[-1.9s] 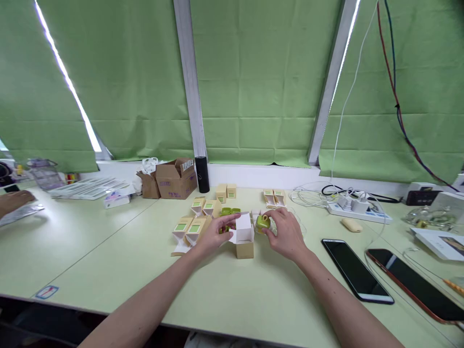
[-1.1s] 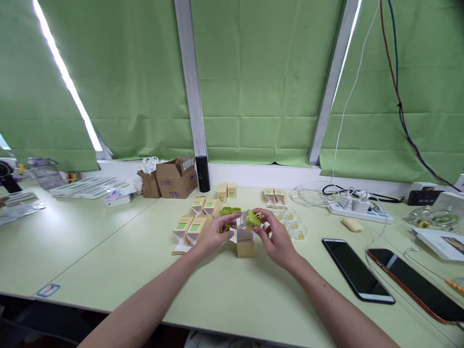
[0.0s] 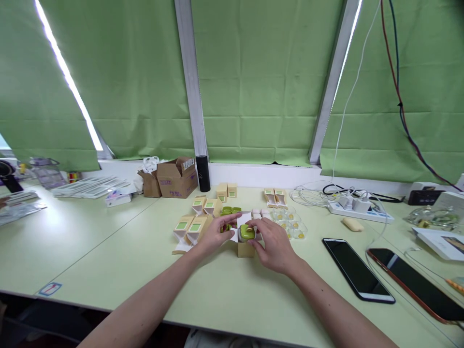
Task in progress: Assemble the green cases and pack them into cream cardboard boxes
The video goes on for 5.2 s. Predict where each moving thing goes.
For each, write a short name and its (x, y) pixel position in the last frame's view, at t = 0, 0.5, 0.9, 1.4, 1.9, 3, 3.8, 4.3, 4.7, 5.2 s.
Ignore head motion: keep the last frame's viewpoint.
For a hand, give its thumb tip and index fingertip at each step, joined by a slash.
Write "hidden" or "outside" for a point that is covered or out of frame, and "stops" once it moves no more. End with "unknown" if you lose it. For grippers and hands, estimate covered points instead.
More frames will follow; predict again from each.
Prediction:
left hand: (234, 235)/(243, 215) (234, 234)/(242, 215) (234, 234)/(242, 215) (234, 234)/(243, 215) (237, 233)/(243, 214) (236, 232)/(242, 214) (237, 231)/(242, 215) (238, 229)/(243, 215) (245, 230)/(243, 218) (246, 233)/(242, 219)
right hand: (254, 241)/(249, 231) (250, 237)/(245, 236) (250, 235)/(245, 238) (249, 232)/(245, 236) (250, 233)/(246, 237) (251, 234)/(244, 234) (260, 225)/(254, 224) (258, 224)/(258, 219) (257, 227)/(258, 219) (256, 228)/(257, 219)

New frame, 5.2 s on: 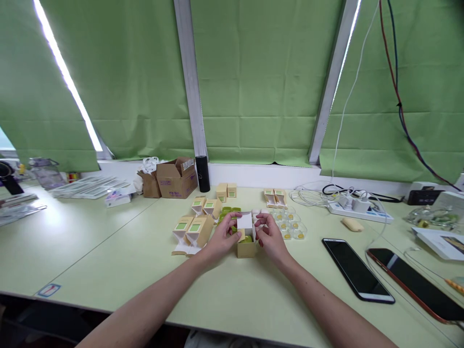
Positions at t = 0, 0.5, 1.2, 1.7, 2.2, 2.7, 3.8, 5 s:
left hand: (246, 233)/(242, 219) (246, 234)/(242, 219) (246, 234)/(242, 219) (244, 234)/(238, 220) (244, 234)/(241, 225) (247, 234)/(242, 230) stops
right hand: (256, 229)/(257, 219) (253, 229)/(255, 221) (249, 232)/(252, 221) (248, 233)/(252, 222) (249, 233)/(252, 222) (255, 228)/(254, 224) (254, 242)/(252, 243) (255, 246)/(255, 250)

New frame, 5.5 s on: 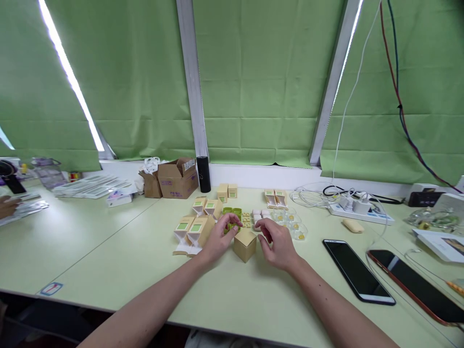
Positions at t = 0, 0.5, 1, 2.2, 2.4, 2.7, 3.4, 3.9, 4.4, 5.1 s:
cream cardboard box: (245, 245) (247, 243) (249, 244) (239, 191) (238, 193) (236, 200) hidden hidden hidden (232, 195)
left hand: (239, 226)/(239, 224) (238, 227)/(240, 221) (233, 222)/(234, 221) (237, 192)/(242, 178) (234, 194)/(240, 182) (233, 201)/(238, 192) (239, 209)/(239, 202) (237, 207)/(238, 199) (238, 207)/(238, 198) (231, 213)/(234, 213)
right hand: (261, 238)/(257, 231) (260, 246)/(250, 228) (266, 239)/(260, 234) (263, 247)/(259, 243) stops

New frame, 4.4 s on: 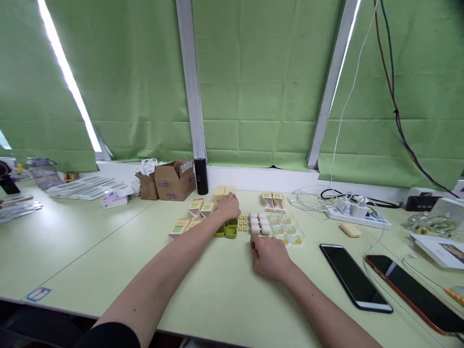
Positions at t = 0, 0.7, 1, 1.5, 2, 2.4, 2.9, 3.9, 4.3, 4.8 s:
green case shell: (231, 233) (231, 233) (231, 233) (233, 234) (244, 233) (247, 228) (253, 220) (251, 224) (253, 225) (244, 226)
left hand: (235, 210)/(236, 201) (227, 216)/(230, 217) (227, 236)/(227, 241) (226, 237)/(225, 244) (236, 243)/(238, 248) (235, 230)/(242, 228) (238, 223)/(249, 211) (249, 231)/(246, 220) (247, 233)/(247, 222) (242, 231)/(249, 219)
right hand: (259, 253)/(255, 251) (258, 252)/(255, 250) (258, 252)/(255, 251) (255, 250)/(254, 252) (251, 243)/(249, 226) (253, 236)/(251, 223) (255, 225)/(259, 217) (253, 232)/(257, 217) (258, 229)/(257, 218) (254, 227)/(252, 221)

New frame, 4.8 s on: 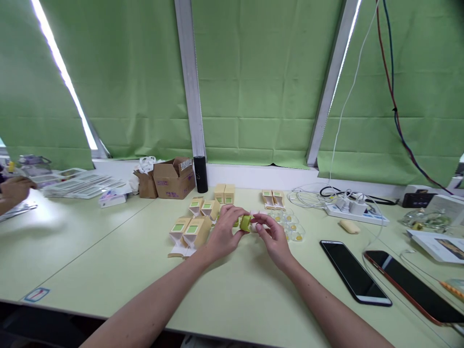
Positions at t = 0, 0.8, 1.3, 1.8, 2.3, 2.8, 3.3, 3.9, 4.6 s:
green case shell: (246, 223) (237, 215) (237, 214) (241, 217) (245, 221) (245, 221) (246, 223) (248, 226) (249, 229)
small gold metal ring fitting: hidden hidden (246, 227) (252, 228) (260, 221) (257, 223) (255, 223) (252, 226) hidden
left hand: (244, 228)/(250, 217) (239, 223)/(236, 209) (238, 222)/(235, 208) (241, 225)/(239, 212) (246, 229)/(244, 214) (246, 229)/(243, 214) (249, 231)/(246, 216) (251, 234)/(251, 220) (251, 236)/(252, 221)
right hand: (256, 224)/(253, 218) (251, 240)/(245, 237) (251, 237)/(244, 240) (254, 223)/(252, 220) (262, 214)/(261, 225) (256, 220)/(258, 219) (258, 225)/(253, 222) (256, 226)/(251, 227) (256, 227)/(252, 230)

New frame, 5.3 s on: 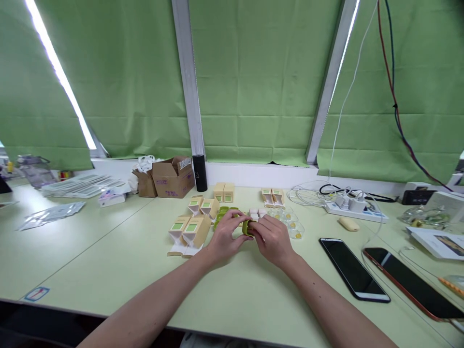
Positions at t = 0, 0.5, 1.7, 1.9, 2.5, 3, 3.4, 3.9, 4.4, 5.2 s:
green case shell: (248, 228) (247, 223) (251, 224) (251, 224) (250, 224) (251, 224) (252, 224) (252, 223) (254, 219) (250, 221)
left hand: (251, 234)/(252, 219) (249, 231)/(249, 215) (247, 221)/(246, 224) (247, 221)/(246, 224) (248, 221)/(245, 224) (249, 221)/(245, 224) (250, 221)/(245, 224) (249, 220)/(245, 224) (241, 217)/(241, 212) (245, 226)/(250, 213)
right hand: (255, 227)/(250, 230) (258, 231)/(250, 212) (257, 230)/(250, 216) (257, 230)/(249, 216) (257, 229)/(249, 216) (256, 229)/(249, 216) (257, 229)/(250, 216) (257, 228)/(251, 215) (259, 226)/(252, 210) (257, 226)/(247, 221)

